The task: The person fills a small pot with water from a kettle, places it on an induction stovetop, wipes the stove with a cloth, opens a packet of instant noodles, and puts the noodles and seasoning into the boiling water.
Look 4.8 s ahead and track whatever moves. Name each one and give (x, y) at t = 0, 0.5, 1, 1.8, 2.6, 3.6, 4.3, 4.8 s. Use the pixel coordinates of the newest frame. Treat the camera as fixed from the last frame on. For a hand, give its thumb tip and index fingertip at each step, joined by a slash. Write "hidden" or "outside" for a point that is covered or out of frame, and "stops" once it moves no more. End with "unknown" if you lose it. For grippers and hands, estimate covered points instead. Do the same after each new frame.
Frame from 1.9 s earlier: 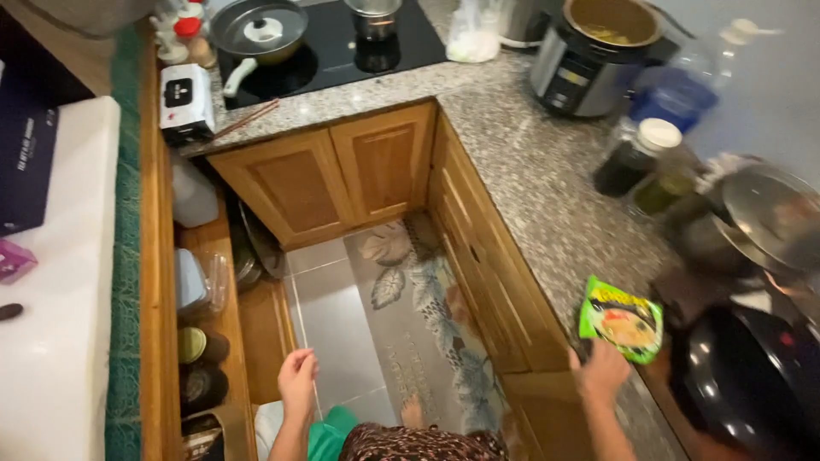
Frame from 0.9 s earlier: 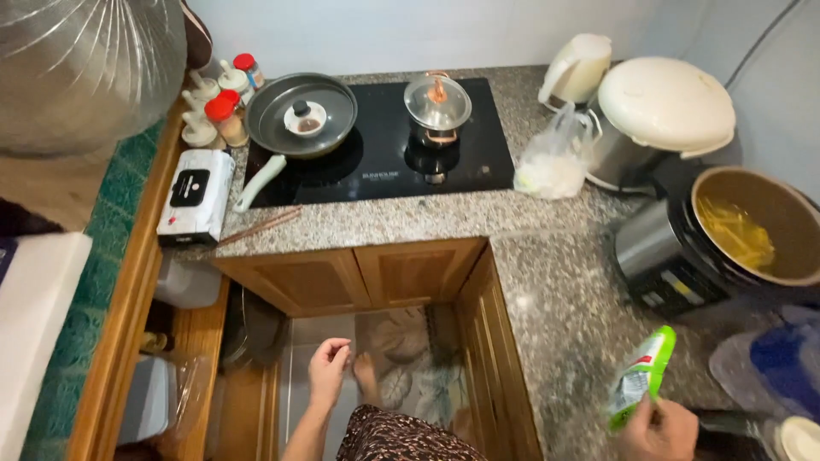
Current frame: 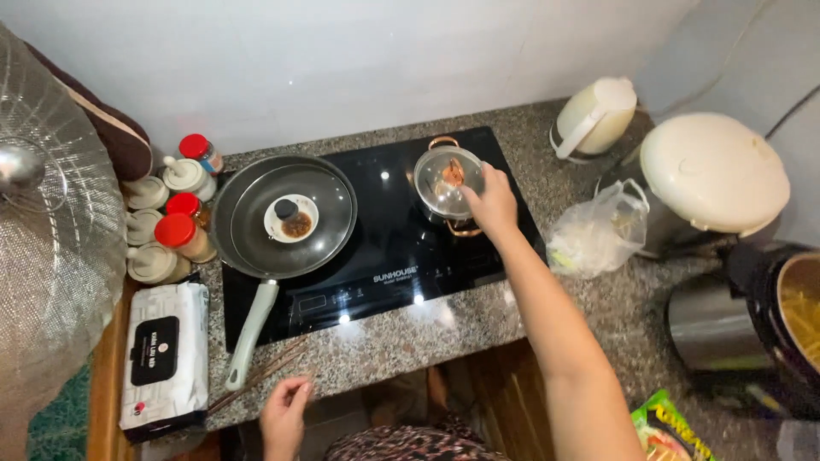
small glass lid with copper knob: (451, 178) (476, 176) (606, 334) (613, 323) stops
cream electric kettle: (594, 118) (594, 118) (594, 118) (594, 118) (588, 130) (539, 169) (520, 173) (521, 175)
left hand: (306, 386)/(308, 382) (286, 393)/(285, 388) (334, 336)/(337, 331) unknown
right hand: (462, 187)/(481, 165) (492, 166)/(488, 159) (614, 316)/(609, 316) (571, 136)/(584, 138) (593, 143)/(605, 136) (564, 152)/(581, 145) (526, 151)/(537, 135) (521, 151)/(536, 129)

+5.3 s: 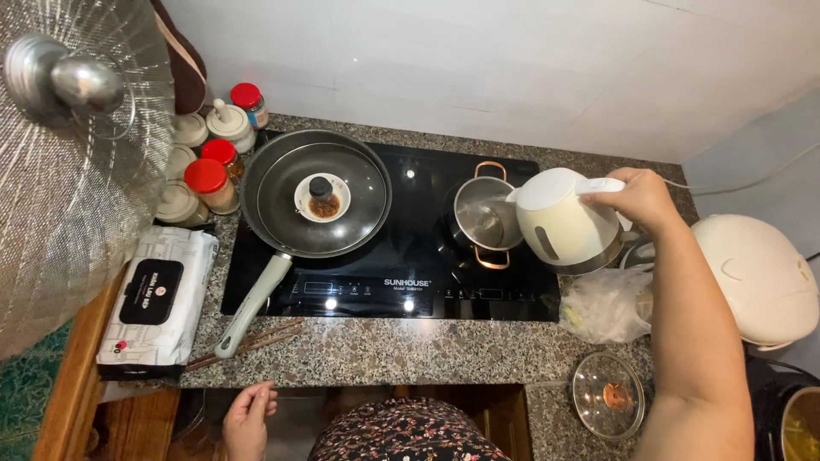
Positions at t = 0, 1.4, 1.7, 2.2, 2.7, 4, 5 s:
small steel pot with copper handles: (489, 214) (466, 206) (476, 201) (559, 376) outside outside outside
cream electric kettle: (566, 220) (591, 453) outside outside outside outside outside
left hand: (262, 387)/(271, 382) (454, 243)/(453, 242) (446, 243)/(442, 242) (492, 393)/(486, 389) outside outside outside
right hand: (585, 198)/(599, 195) outside outside outside outside outside outside

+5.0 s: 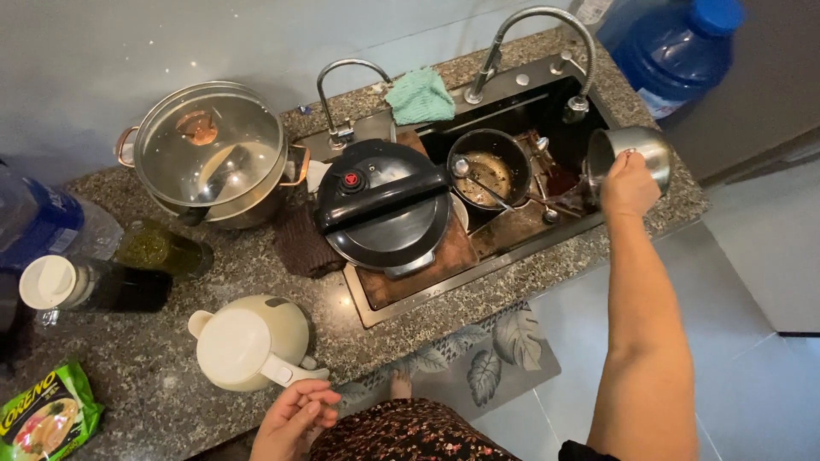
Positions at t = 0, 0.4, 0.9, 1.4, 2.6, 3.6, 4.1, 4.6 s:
small steel pot with copper handles: (628, 161) (622, 154) (550, 269) (468, 400) (142, 374) stops
cream electric kettle: (252, 342) (252, 342) (252, 342) (252, 342) (252, 342) (147, 382) (102, 411) (104, 398)
left hand: (315, 400)/(327, 384) (323, 398)/(334, 385) (314, 426)/(324, 409) outside outside outside outside outside

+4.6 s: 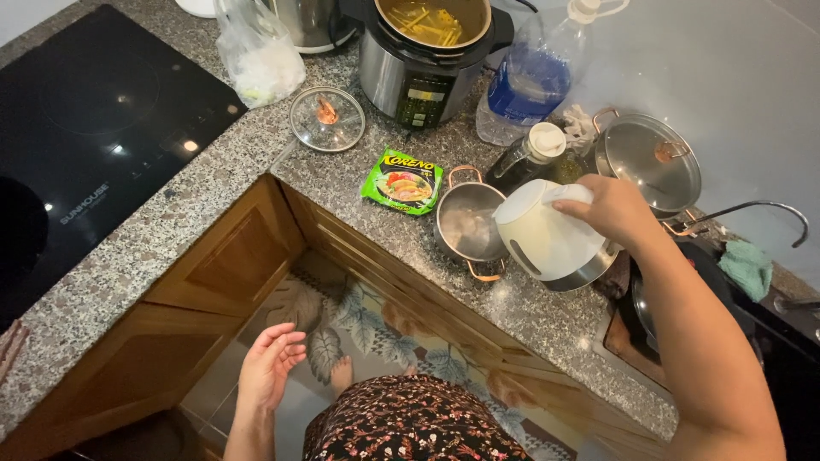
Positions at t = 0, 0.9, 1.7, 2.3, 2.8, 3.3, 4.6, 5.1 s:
cream electric kettle: (555, 234) (543, 230) (519, 216) (520, 210) (519, 204) (522, 205) (569, 242) (569, 241)
left hand: (287, 335)/(292, 325) (289, 326)/(294, 318) (283, 333)/(289, 325) (292, 334)/(297, 327) (293, 336)/(299, 329) (298, 334)/(304, 328) (344, 326)/(348, 320) (395, 312)/(399, 308)
right hand: (555, 203)/(572, 196) (535, 201)/(554, 195) (485, 203)/(502, 196) (484, 194)/(495, 196) (483, 189)/(491, 193) (490, 188)/(493, 197) (620, 234)/(628, 229) (600, 265)/(611, 270)

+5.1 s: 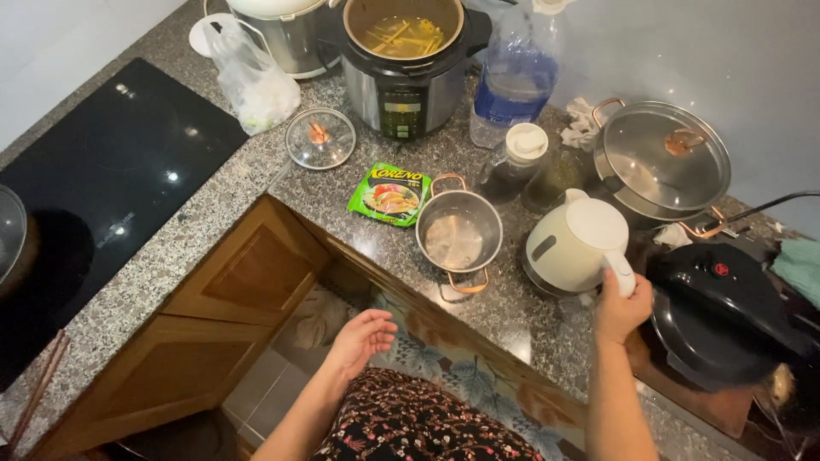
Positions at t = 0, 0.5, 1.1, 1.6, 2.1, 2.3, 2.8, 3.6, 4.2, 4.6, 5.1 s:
small steel pot with copper handles: (459, 232) (459, 232) (453, 230) (463, 236) (499, 308) (549, 375) outside outside outside outside outside
mint green cloth: (799, 266) (799, 266) (799, 266) (799, 266) (799, 266) (799, 266) (799, 266) (799, 266) (799, 266) (819, 260) (808, 265)
left hand: (385, 323)/(391, 319) (385, 334)/(390, 331) (379, 313)/(384, 306) (357, 215)/(347, 211) (420, 262)/(425, 260) (494, 312)/(503, 309) (596, 334)/(624, 321) (689, 367)/(707, 363) (795, 321)/(796, 313) (785, 296)/(801, 303) (793, 289)/(799, 262)
right hand: (608, 272)/(623, 277) (597, 288)/(612, 280) (472, 271)/(467, 278) (479, 279)/(479, 283) (502, 373)/(503, 359) (542, 441)/(539, 427) outside outside outside outside outside

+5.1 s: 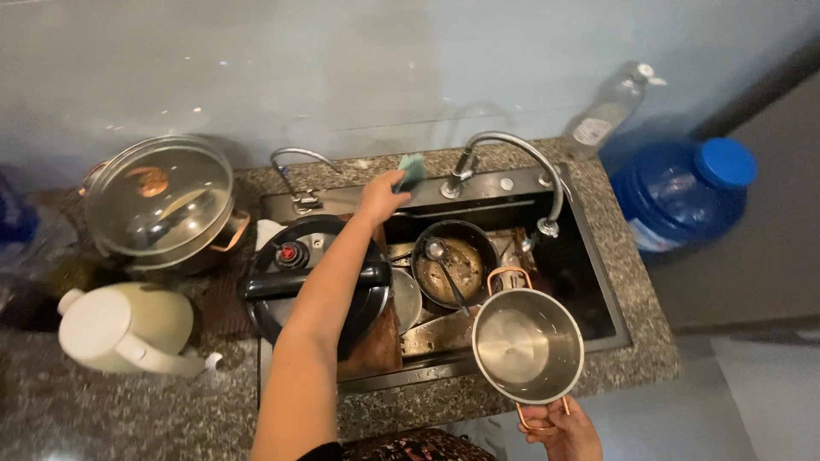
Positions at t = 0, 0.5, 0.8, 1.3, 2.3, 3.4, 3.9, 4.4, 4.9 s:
small steel pot with copper handles: (528, 346) (437, 350) (339, 389) outside outside outside outside outside outside
mint green cloth: (409, 172) (309, 355) (303, 443) outside outside hidden outside outside outside
left hand: (408, 198)/(403, 173) (282, 351)/(274, 328) (290, 434)/(275, 419) outside/(173, 447) outside unknown
right hand: (548, 410)/(551, 410) (494, 384)/(489, 374) (427, 399)/(414, 382) outside/(307, 455) outside outside outside outside outside

